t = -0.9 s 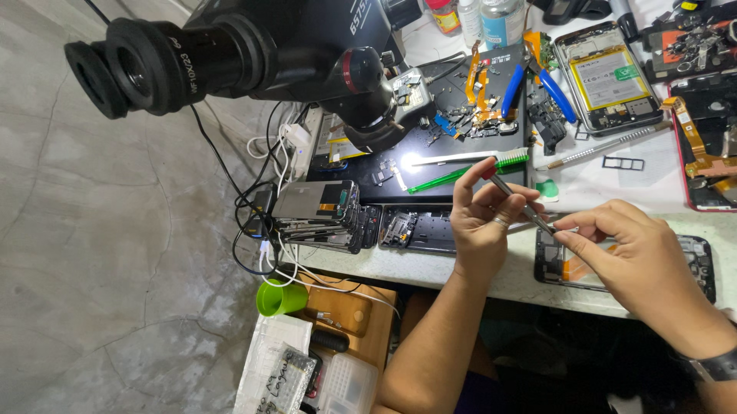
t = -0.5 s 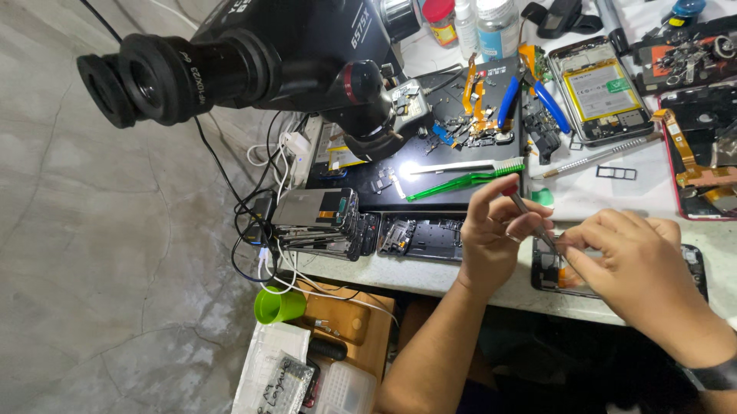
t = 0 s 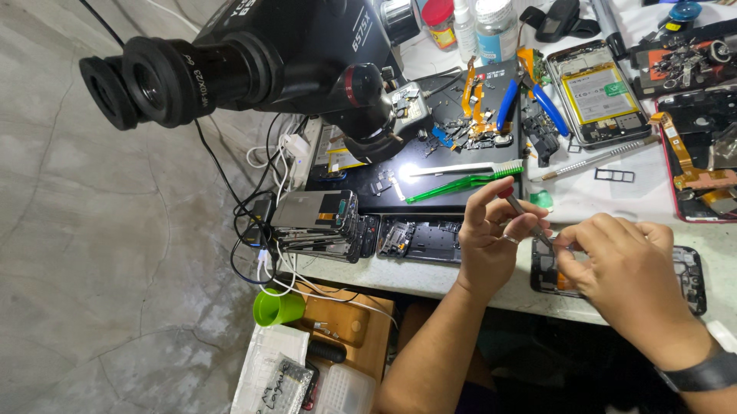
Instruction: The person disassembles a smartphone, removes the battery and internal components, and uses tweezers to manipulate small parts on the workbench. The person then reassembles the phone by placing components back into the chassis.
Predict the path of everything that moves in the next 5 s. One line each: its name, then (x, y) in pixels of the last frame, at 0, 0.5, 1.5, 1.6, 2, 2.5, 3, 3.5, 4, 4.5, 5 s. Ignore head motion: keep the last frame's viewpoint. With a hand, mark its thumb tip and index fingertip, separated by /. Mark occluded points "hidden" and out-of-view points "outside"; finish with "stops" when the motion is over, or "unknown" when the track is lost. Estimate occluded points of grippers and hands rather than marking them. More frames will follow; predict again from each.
metal tweezers: (531, 223) (504, 210) (505, 211) (505, 211) (507, 213) (506, 213) (488, 225) (516, 228) stops
left hand: (531, 219)/(510, 180) (494, 202)/(462, 172) (503, 210)/(469, 178) (504, 210)/(471, 178) (506, 212)/(473, 181) (508, 214)/(471, 183) (492, 229)/(460, 203) (527, 258)/(506, 242) (531, 253)/(516, 236) (525, 254)/(506, 238) (540, 261)/(526, 245)
right hand: (558, 258)/(566, 248) (577, 237)/(578, 241) (580, 237)/(580, 221) (579, 237)/(580, 221) (578, 237)/(580, 222) (581, 230)/(579, 220) (565, 287)/(569, 258) (557, 295)/(557, 268) (556, 297)/(558, 268) (557, 295)/(560, 278) (555, 294)/(559, 278)

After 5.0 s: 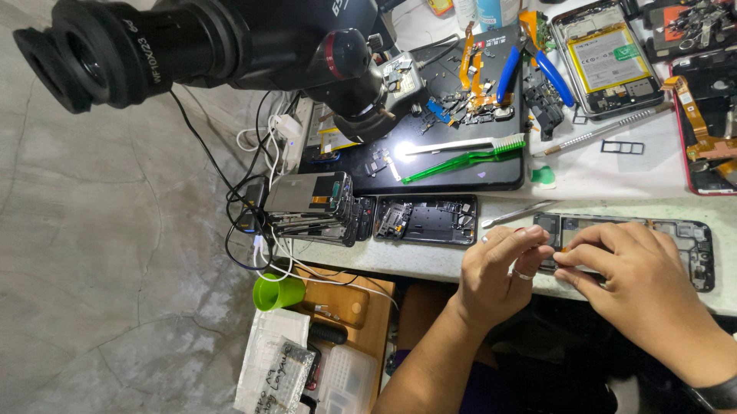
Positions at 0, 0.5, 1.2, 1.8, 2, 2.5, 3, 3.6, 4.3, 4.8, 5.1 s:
open phone chassis with orange flex cables: (622, 252) (623, 252) (624, 252) (624, 251) (627, 252) (626, 253) (624, 252) (624, 251) (626, 245) (635, 245) (626, 239)
left hand: (548, 246)/(533, 230) (551, 249)/(539, 229) (554, 249)/(565, 223) (550, 243)/(562, 220) (564, 243)/(572, 225) (559, 243)/(565, 229) (547, 251)/(563, 222) (554, 247)/(566, 224) (548, 247)/(574, 222) (563, 226)/(562, 210) (568, 235)/(565, 216)
right hand: (562, 279)/(567, 262) (562, 280)/(566, 262) (564, 278)/(569, 262) (560, 276)/(571, 255) (560, 265)/(567, 248) (555, 264)/(563, 249) (556, 264)/(563, 251) (560, 263)/(565, 249) (560, 253)/(566, 237) (683, 226)/(677, 211) (675, 286)/(669, 250)

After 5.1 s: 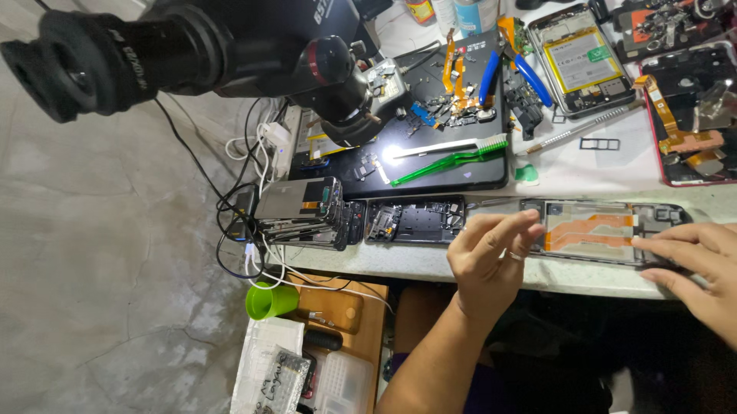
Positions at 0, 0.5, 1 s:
right hand: (652, 278)/(644, 243) (615, 262)/(616, 224) (539, 249)/(548, 189)

